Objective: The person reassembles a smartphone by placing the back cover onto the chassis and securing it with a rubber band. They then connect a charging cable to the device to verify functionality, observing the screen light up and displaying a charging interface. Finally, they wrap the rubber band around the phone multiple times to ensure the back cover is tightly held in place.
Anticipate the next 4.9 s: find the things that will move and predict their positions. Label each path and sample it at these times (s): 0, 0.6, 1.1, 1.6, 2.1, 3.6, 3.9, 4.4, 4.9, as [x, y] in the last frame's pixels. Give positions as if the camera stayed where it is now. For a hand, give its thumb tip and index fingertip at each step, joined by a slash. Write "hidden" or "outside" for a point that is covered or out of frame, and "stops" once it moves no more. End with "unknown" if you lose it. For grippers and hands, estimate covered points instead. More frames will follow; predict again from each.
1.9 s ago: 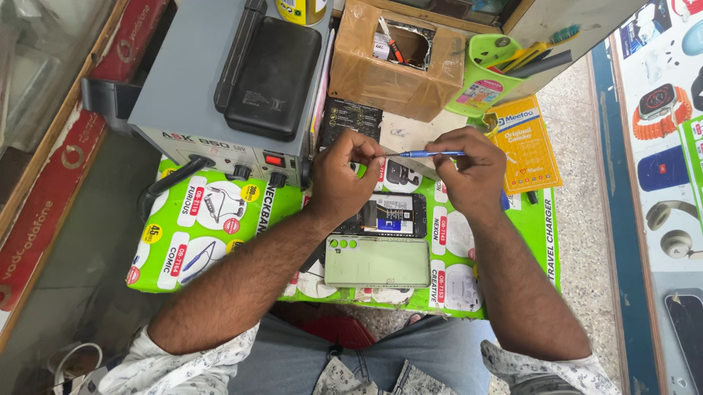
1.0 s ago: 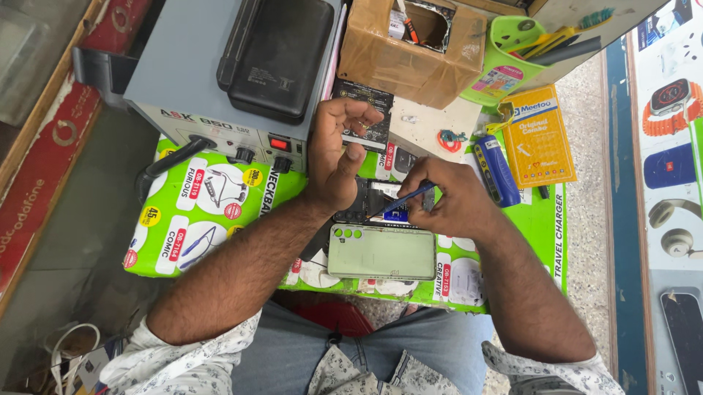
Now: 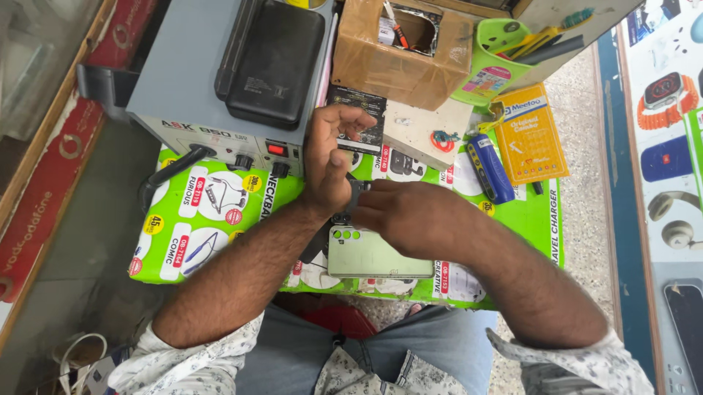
blue precision screwdriver: hidden hidden hidden hidden hidden [339, 204] [337, 205] [346, 187] [344, 186]
left hand: [340, 157]/[355, 112] [273, 227]/[268, 209] [248, 210]/[248, 202] [261, 208]/[253, 192] [264, 200]/[259, 196] [309, 217]/[291, 202] [314, 218]/[298, 200] [283, 211]/[268, 200] [277, 210]/[268, 202]
right hand: [386, 232]/[359, 225] [379, 220]/[354, 201] [379, 221]/[346, 212] [374, 215]/[366, 208] [371, 216]/[359, 209] [336, 211]/[339, 199] [335, 215]/[337, 200] [349, 198]/[345, 181] [348, 197]/[344, 181]

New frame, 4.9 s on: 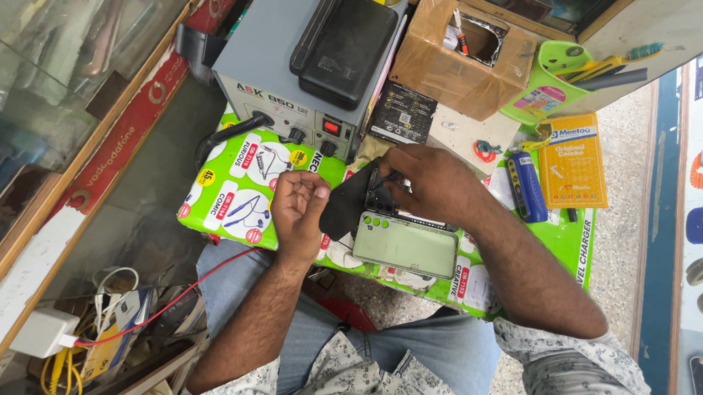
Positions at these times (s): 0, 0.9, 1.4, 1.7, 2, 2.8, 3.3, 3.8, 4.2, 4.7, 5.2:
blue precision screwdriver: [390, 178] hidden hidden hidden hidden [367, 160] [364, 163] stops
left hand: [323, 190]/[316, 181] [290, 172]/[292, 163] [295, 178]/[302, 170] [304, 176]/[301, 170] [307, 182]/[303, 175] [319, 182]/[316, 175] stops
right hand: [391, 189]/[391, 173] [378, 185]/[374, 158] [374, 183]/[369, 169] [370, 187]/[378, 163] [375, 183]/[374, 170] [368, 166]/[375, 147] [365, 168]/[374, 156] [367, 166]/[375, 155] [366, 166]/[376, 156] [364, 168]/[374, 158] [362, 170]/[372, 159]

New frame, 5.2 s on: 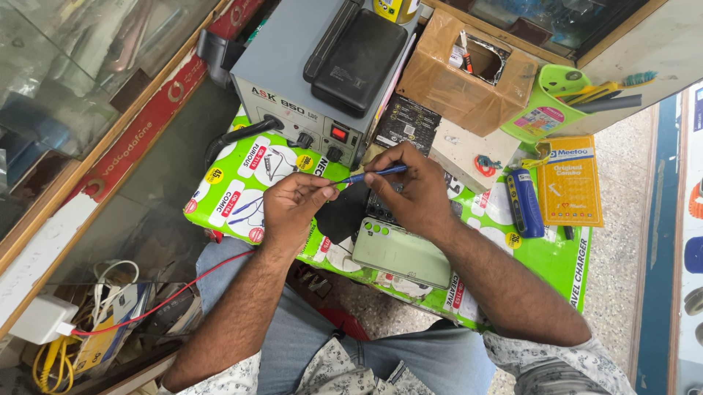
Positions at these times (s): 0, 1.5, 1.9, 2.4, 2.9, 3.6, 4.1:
blue precision screwdriver: [369, 174] [388, 166] hidden hidden hidden hidden hidden
right hand: [370, 178]/[380, 168] [398, 166]/[387, 156] [385, 157]/[383, 150] [386, 163]/[378, 153] [384, 165]/[377, 154] [382, 166]/[381, 150] [385, 170]/[378, 157]

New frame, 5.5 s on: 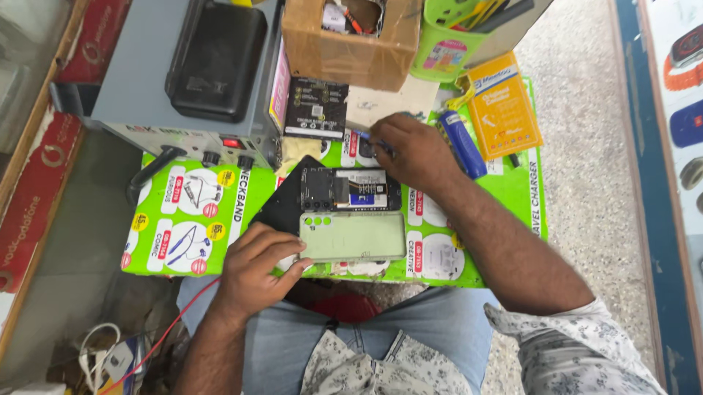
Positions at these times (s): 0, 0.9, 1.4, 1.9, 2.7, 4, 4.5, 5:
left hand: [304, 260]/[297, 249] [254, 196]/[254, 194] [216, 199]/[216, 185] [240, 195]/[238, 193] [256, 197]/[255, 194] [262, 205]/[257, 200] [264, 205]/[266, 193] [267, 204]/[272, 188]
right hand: [376, 148]/[375, 139] [386, 145]/[390, 138] stops

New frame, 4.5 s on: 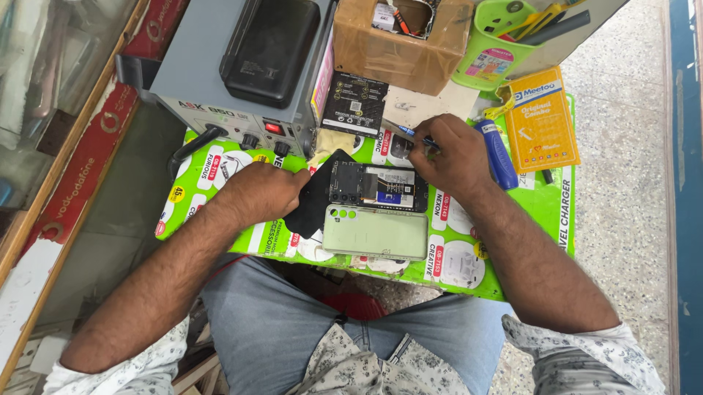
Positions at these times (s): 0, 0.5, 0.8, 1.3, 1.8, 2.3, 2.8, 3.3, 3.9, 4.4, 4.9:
light green phone back cover: [376, 233] [376, 233] [376, 233] [376, 233] [376, 233] [376, 233] [376, 233] [375, 233] [379, 226] [379, 198] [379, 188]
left hand: [291, 195]/[293, 184] [294, 195]/[300, 180] [293, 198]/[300, 185] [295, 192]/[289, 183] [302, 176]/[298, 170] [300, 158]/[302, 146] [309, 162]/[300, 159] [327, 255]/[327, 237] [327, 227]/[320, 216] [337, 174]/[328, 172] [334, 176]/[325, 169]
right hand: [418, 144]/[422, 138] [416, 144]/[421, 138] [417, 145]/[422, 138] [419, 143]/[423, 138] [418, 145]/[422, 137] [416, 147]/[422, 139] [412, 148]/[417, 140] [417, 168]/[420, 163] [398, 175]/[403, 166] [396, 238]/[378, 174] [386, 225]/[383, 168]

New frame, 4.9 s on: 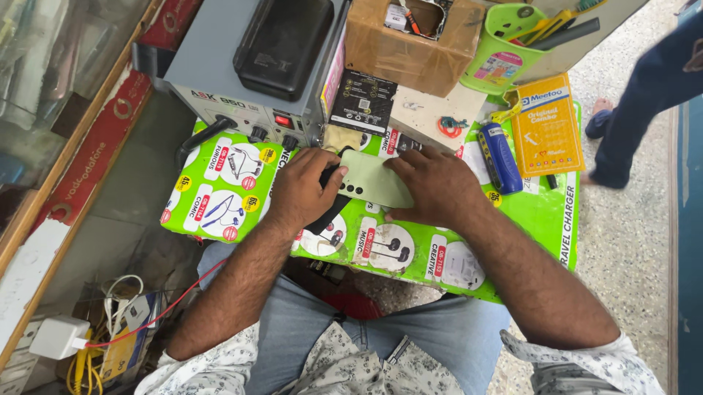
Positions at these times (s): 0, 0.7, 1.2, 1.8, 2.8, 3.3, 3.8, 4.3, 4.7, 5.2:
light green phone back cover: [386, 184] [387, 199] [421, 124] [415, 127] [403, 161] [399, 165] [401, 170] [408, 164] [418, 156] [410, 159]
black smartphone chassis: hidden [384, 208] [418, 149] [413, 145] [401, 165] [397, 169] [399, 174] [406, 168] [415, 159] [408, 161]
left hand: [342, 170]/[333, 162] [367, 223]/[376, 172] [392, 134]/[387, 128] [388, 141]/[387, 129] [392, 167]/[386, 149] [393, 175]/[389, 155] [395, 180]/[389, 154] [396, 169]/[391, 154] [391, 162]/[392, 138] [393, 166]/[389, 144]
right hand: [390, 220]/[391, 164] [419, 224]/[394, 180] [493, 148]/[461, 130] [473, 126]/[463, 126] [410, 175]/[424, 154] [411, 169]/[418, 152] [406, 177]/[415, 161] [410, 170]/[422, 150] [443, 155]/[454, 146] [421, 163]/[430, 152]

